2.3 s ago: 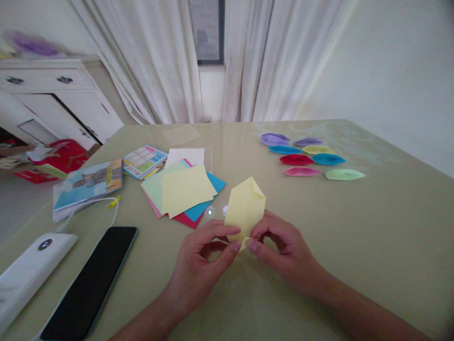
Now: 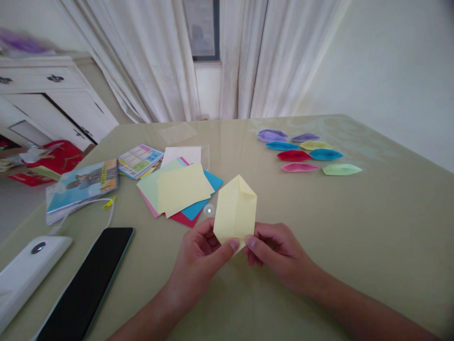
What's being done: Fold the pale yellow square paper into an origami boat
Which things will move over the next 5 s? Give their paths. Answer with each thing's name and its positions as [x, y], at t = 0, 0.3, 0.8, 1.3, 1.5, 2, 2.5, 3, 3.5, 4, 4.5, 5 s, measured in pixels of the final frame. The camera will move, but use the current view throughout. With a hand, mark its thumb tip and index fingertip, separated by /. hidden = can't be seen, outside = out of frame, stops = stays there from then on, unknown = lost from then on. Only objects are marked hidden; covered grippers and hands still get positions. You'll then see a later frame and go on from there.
folded pale yellow origami paper: [236, 211] [240, 212] [251, 216] [242, 218] [243, 215] [242, 218] [248, 217] [251, 215] [254, 224] [249, 220] [246, 230] [242, 219]
left hand: [241, 239]/[238, 226] [249, 249]/[244, 227] [251, 249]/[244, 232] [245, 241]/[246, 243] [247, 244]/[249, 242] [246, 243]/[245, 248] [253, 251]/[252, 246] [243, 240]/[244, 233] [245, 248]/[244, 237] [243, 242]/[245, 242] [237, 242]/[241, 241] [224, 226]/[230, 227]
right hand: [245, 238]/[248, 259] [244, 239]/[248, 256] [244, 243]/[239, 260] [242, 246]/[251, 271] [244, 245]/[253, 270] [247, 249]/[258, 275] [244, 245]/[247, 273] [251, 242]/[254, 265] [246, 255]/[254, 272] [246, 252]/[254, 277] [267, 209]/[266, 234] [263, 210]/[259, 226]

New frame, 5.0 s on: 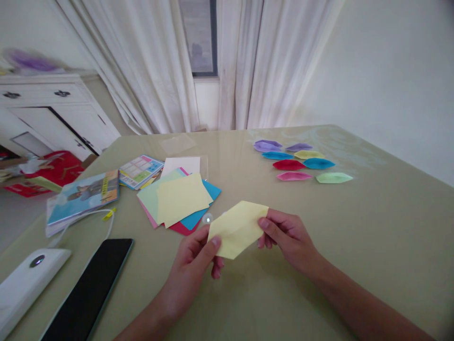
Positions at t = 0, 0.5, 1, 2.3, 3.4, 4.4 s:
folded pale yellow origami paper: [238, 228] [234, 216] [235, 213] [249, 223] [232, 219] [247, 217]
left hand: [222, 235]/[227, 236] [225, 233]/[231, 241] [237, 247]/[243, 238] [235, 251]/[242, 244] [224, 232]/[219, 218] [237, 247]/[238, 228]
right hand: [258, 219]/[256, 235] [257, 225]/[255, 212] [242, 249]/[238, 237] [238, 258]/[238, 245] [252, 228]/[263, 214] [247, 243]/[244, 238]

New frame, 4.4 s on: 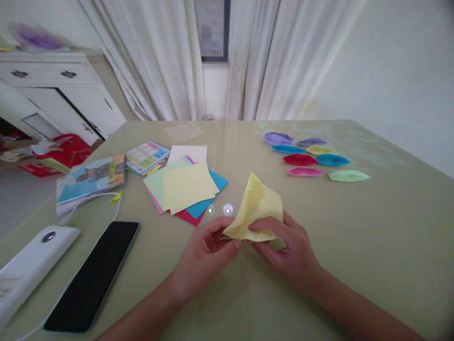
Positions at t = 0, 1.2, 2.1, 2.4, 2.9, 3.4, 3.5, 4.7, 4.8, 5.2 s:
folded pale yellow origami paper: [255, 209] [242, 206] [240, 210] [243, 211] [248, 221] [244, 216] [244, 215] [247, 222] [247, 223] [253, 235]
left hand: [244, 238]/[246, 220] [230, 226]/[231, 224] [232, 227]/[233, 230] [229, 230]/[237, 226] [237, 237]/[244, 235] [236, 239]/[239, 215] [235, 237]/[237, 213] [240, 242]/[240, 225] [241, 243]/[241, 226] [244, 248]/[241, 230]
right hand: [254, 236]/[252, 230] [255, 225]/[251, 221] [254, 228]/[249, 230] [253, 232]/[245, 235] [246, 237]/[248, 241] [245, 244]/[241, 241] [247, 239]/[245, 238] [251, 235]/[254, 234] [252, 238]/[254, 232] [264, 234]/[250, 238]

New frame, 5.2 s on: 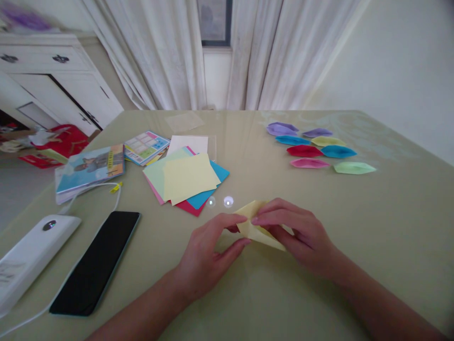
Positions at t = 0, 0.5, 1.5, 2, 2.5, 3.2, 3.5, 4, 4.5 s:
left hand: [246, 238]/[244, 221] [249, 243]/[250, 222] [250, 249]/[259, 228] [248, 248]/[259, 229] [243, 241]/[254, 223] [240, 232]/[252, 226] [239, 232]/[239, 218] [241, 229]/[242, 235] [238, 229]/[248, 217]
right hand: [267, 225]/[253, 228] [263, 234]/[253, 237] [263, 240]/[256, 244] [262, 241]/[252, 244] [272, 233]/[254, 235] [257, 240]/[258, 236] [258, 228]/[257, 229] [254, 229]/[259, 232] [256, 232]/[260, 233]

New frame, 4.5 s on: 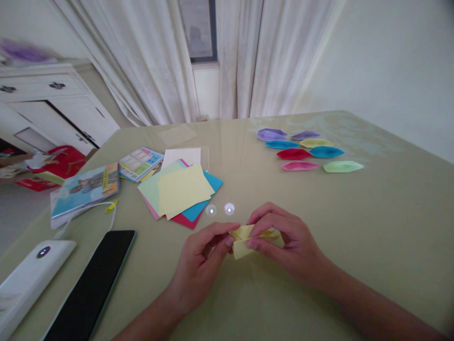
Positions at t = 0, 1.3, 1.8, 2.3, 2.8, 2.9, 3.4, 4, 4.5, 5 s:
folded pale yellow origami paper: [248, 240] [252, 246] [252, 251] [253, 251] [253, 253] [253, 253] [253, 253] [252, 253] [255, 252] [256, 256]
left hand: [232, 238]/[240, 226] [234, 243]/[237, 240] [233, 240]/[235, 241] [229, 235]/[237, 233] [234, 239]/[234, 229] [232, 238]/[234, 230] [235, 241]/[234, 230] [237, 243]/[236, 237] [239, 243]/[243, 238] [240, 243]/[240, 243]

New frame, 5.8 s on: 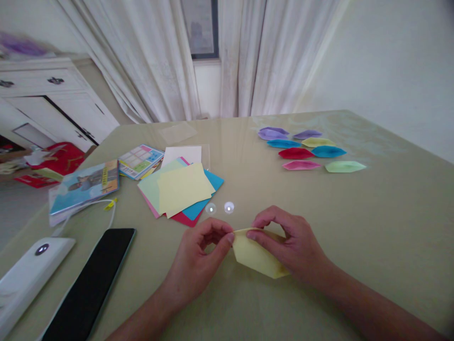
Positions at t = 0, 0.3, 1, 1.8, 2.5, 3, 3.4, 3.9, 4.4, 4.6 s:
folded pale yellow origami paper: [258, 253] [254, 249] [245, 229] [241, 219] [244, 215] [243, 219] [239, 243] [239, 255] [239, 251] [239, 260]
left hand: [234, 234]/[235, 235] [237, 235]/[237, 239] [230, 227]/[232, 230] [233, 230]/[232, 228] [235, 227]/[240, 231] [235, 228]/[242, 237] [231, 230]/[237, 214] [236, 236]/[235, 215] [233, 233]/[235, 218] [235, 236]/[235, 238]
right hand: [250, 231]/[255, 232] [248, 229]/[247, 231] [258, 216]/[252, 205] [258, 215]/[261, 219] [261, 209]/[262, 215] [261, 211]/[264, 217] [251, 224]/[255, 223] [257, 222]/[250, 217] [259, 225]/[247, 213] [257, 239]/[243, 230]

